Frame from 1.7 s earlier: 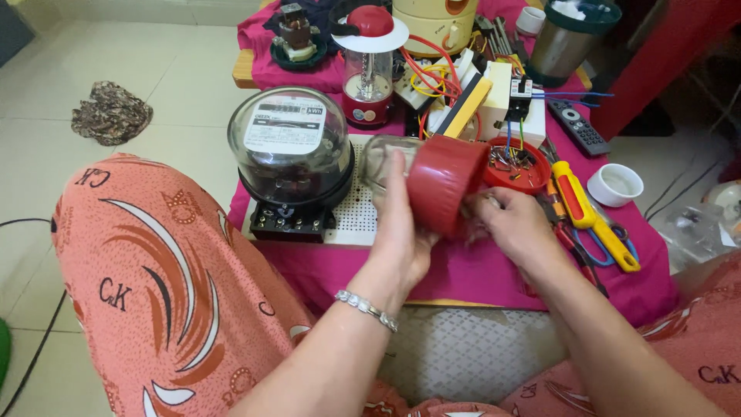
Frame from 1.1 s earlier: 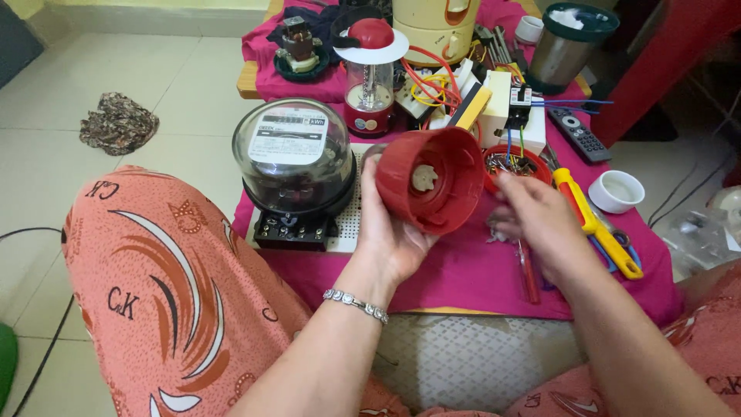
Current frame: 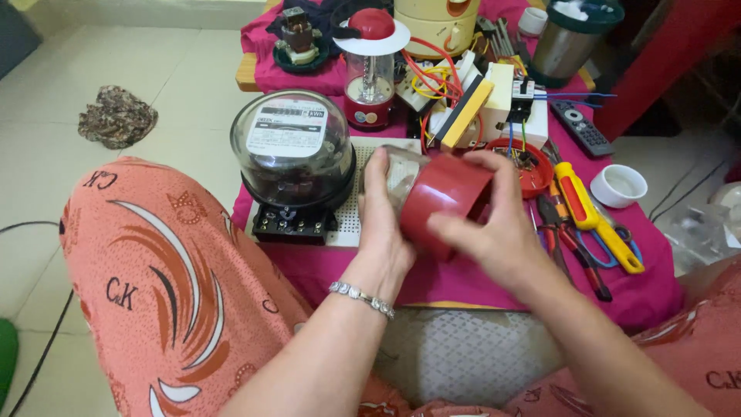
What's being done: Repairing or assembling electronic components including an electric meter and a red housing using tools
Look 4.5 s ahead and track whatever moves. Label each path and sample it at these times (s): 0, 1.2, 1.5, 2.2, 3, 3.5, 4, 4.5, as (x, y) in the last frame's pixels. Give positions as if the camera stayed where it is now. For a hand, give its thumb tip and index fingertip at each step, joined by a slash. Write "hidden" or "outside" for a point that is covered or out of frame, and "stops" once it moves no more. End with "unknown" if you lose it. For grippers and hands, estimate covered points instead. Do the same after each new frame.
red plastic blender blade base: (447, 204) (449, 210) (442, 200) (444, 199) (499, 198) (529, 176) (518, 186) (455, 198)
clear glass blender jar: (397, 178) (396, 174) (385, 182) (389, 177) (407, 185) (402, 154) (390, 159) (390, 159)
left hand: (376, 153)/(401, 161) (374, 154)/(385, 157) (360, 154)/(385, 152) (358, 154)/(391, 151) (393, 156)/(383, 175) (427, 168)/(372, 124) (437, 151)/(425, 111) (435, 168)/(413, 172)
right hand: (441, 225)/(470, 157) (492, 179)/(451, 180) (441, 253)/(454, 147) (472, 183)/(473, 139) (493, 198)/(553, 142) (588, 158)/(505, 144) (567, 172)/(504, 155) (510, 181)/(504, 188)

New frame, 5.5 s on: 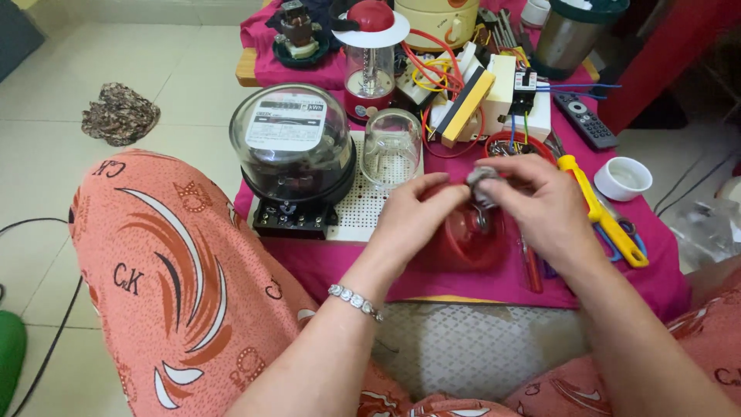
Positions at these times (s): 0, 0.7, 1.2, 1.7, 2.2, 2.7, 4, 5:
red plastic blender blade base: (465, 229) (455, 212) (456, 213) (455, 212) (446, 196) (438, 191) (444, 180) (452, 191)
small grey cleaning rag: (483, 185) (486, 200) (486, 202) (485, 202) (501, 184) (469, 208) (456, 200) (474, 212)
left hand: (473, 192)/(452, 180) (468, 191)/(443, 164) (470, 194)/(444, 164) (469, 192)/(442, 163) (435, 172)/(416, 158) (453, 171)/(421, 142) (435, 156)/(406, 142) (449, 166)/(422, 154)
right hand: (482, 188)/(477, 164) (479, 204)/(488, 190) (482, 198)/(489, 191) (479, 197)/(492, 186) (516, 179)/(509, 161) (470, 225)/(470, 198) (467, 201)/(471, 194) (485, 215)/(486, 206)

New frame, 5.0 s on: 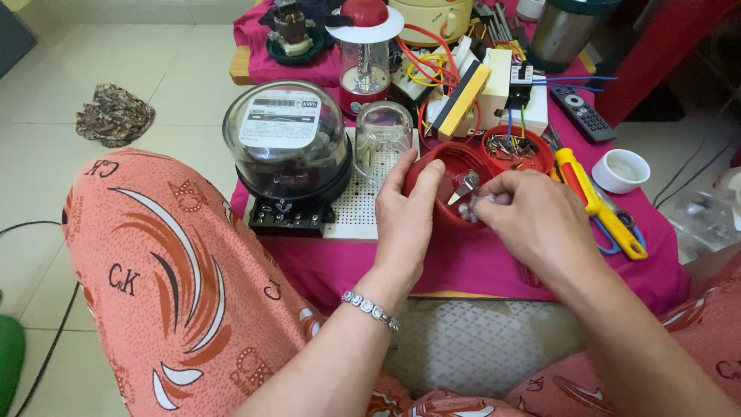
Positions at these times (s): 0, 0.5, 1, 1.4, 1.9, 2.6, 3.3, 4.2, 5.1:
red plastic blender blade base: (449, 188) (448, 183) (458, 192) (452, 190) (451, 193) (434, 183) (440, 189) (463, 204) (453, 208)
small grey cleaning rag: (471, 208) (470, 209) (485, 198) (488, 190) (483, 199) (465, 197) (467, 197) (498, 165) (481, 190)
left hand: (445, 163)/(419, 151) (461, 170)/(413, 134) (413, 150)/(443, 166) (432, 162)/(454, 173) (441, 157)/(441, 182) (413, 141)/(420, 166) (405, 145)/(421, 164) (431, 170)/(456, 181) (441, 166)/(447, 200)
right hand: (482, 212)/(483, 202) (471, 204)/(478, 178) (494, 192)/(483, 180) (495, 189)/(484, 171) (490, 205)/(480, 178) (469, 209)/(466, 194) (477, 206)/(479, 199) (520, 154)/(521, 158) (480, 208)/(473, 185)

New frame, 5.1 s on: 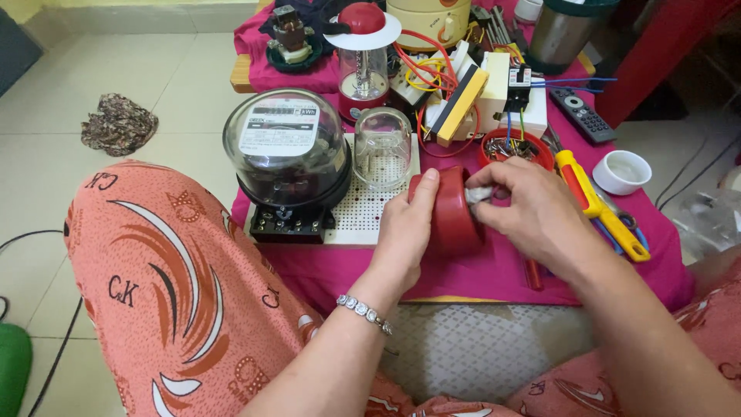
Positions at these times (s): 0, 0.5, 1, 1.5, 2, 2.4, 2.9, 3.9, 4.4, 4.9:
red plastic blender blade base: (452, 212) (453, 214) (460, 211) (468, 213) (458, 204) (468, 207) (462, 214) (467, 218) (468, 215) (467, 227)
small grey cleaning rag: (479, 193) (496, 176) (496, 179) (486, 176) (469, 189) (485, 183) (466, 191) (483, 189) (474, 189) (485, 198)
left hand: (438, 170)/(446, 204) (432, 170)/(442, 199) (444, 172)/(454, 200) (441, 167)/(454, 192) (423, 160)/(440, 178) (433, 160)/(449, 184) (429, 167)/(445, 191) (439, 169)/(444, 188) (435, 165)/(437, 187) (444, 175)/(442, 196)
right hand: (478, 211)/(471, 189) (506, 182)/(511, 161) (487, 184)/(490, 177) (478, 186)/(482, 179) (473, 191)/(474, 176) (500, 188)/(507, 187) (469, 202)/(467, 189) (491, 184)/(493, 183) (482, 187)/(480, 157) (477, 195)/(475, 176)

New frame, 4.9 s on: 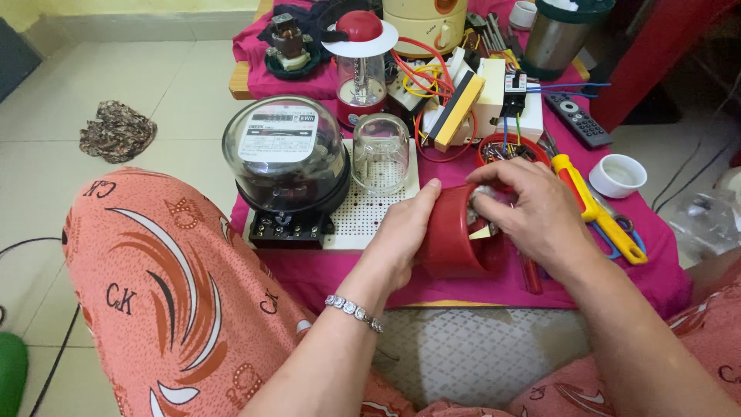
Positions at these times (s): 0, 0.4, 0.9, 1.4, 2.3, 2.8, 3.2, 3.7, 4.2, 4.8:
red plastic blender blade base: (463, 231) (454, 218) (456, 222) (455, 219) (450, 225) (445, 206) (442, 211) (439, 191) (452, 200) (437, 179)
small grey cleaning rag: (480, 202) (485, 199) (483, 201) (481, 192) (484, 197) (486, 202) (479, 200) (473, 220) (492, 196) (463, 228)
left hand: (440, 179)/(439, 200) (441, 171)/(450, 211) (449, 159)/(438, 183) (459, 177)/(451, 195) (434, 142)/(427, 158) (446, 171)/(436, 144) (414, 146)/(431, 143) (431, 151)/(422, 130) (395, 138)/(436, 173) (402, 155)/(427, 151)
right hand: (473, 199)/(470, 180) (484, 200)/(480, 191) (486, 201)/(474, 181) (478, 193)/(482, 176) (487, 195)/(475, 178) (482, 188)/(467, 204) (480, 198)/(476, 212) (467, 190)/(454, 227) (486, 198)/(498, 222) (449, 207)/(441, 243)

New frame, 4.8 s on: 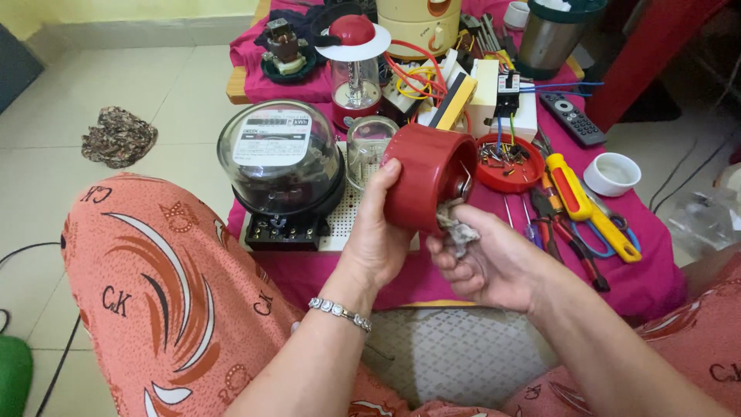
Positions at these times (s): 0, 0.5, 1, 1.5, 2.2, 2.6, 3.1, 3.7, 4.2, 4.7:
red plastic blender blade base: (428, 180) (429, 181) (431, 184) (415, 178) (448, 204) (444, 202) (440, 199) (429, 189) (443, 195) (428, 185)
small grey cleaning rag: (456, 228) (464, 211) (474, 187) (462, 208) (484, 172) (484, 197) (483, 190) (471, 218) (486, 178) (450, 230)
left hand: (392, 157)/(418, 153) (403, 158)/(422, 164) (403, 151)/(426, 159) (385, 143)/(408, 156) (404, 157)/(452, 199) (409, 153)/(439, 192) (420, 149)/(425, 177) (404, 154)/(416, 162) (421, 162)/(435, 163) (413, 165)/(416, 149)
right hand: (442, 208)/(435, 243) (472, 204)/(471, 204) (483, 183)/(476, 189) (462, 204)/(459, 198) (484, 174)/(488, 155) (479, 200)/(475, 198) (480, 193)/(483, 194) (466, 208)/(478, 211) (481, 187)/(484, 156) (448, 206)/(442, 225)

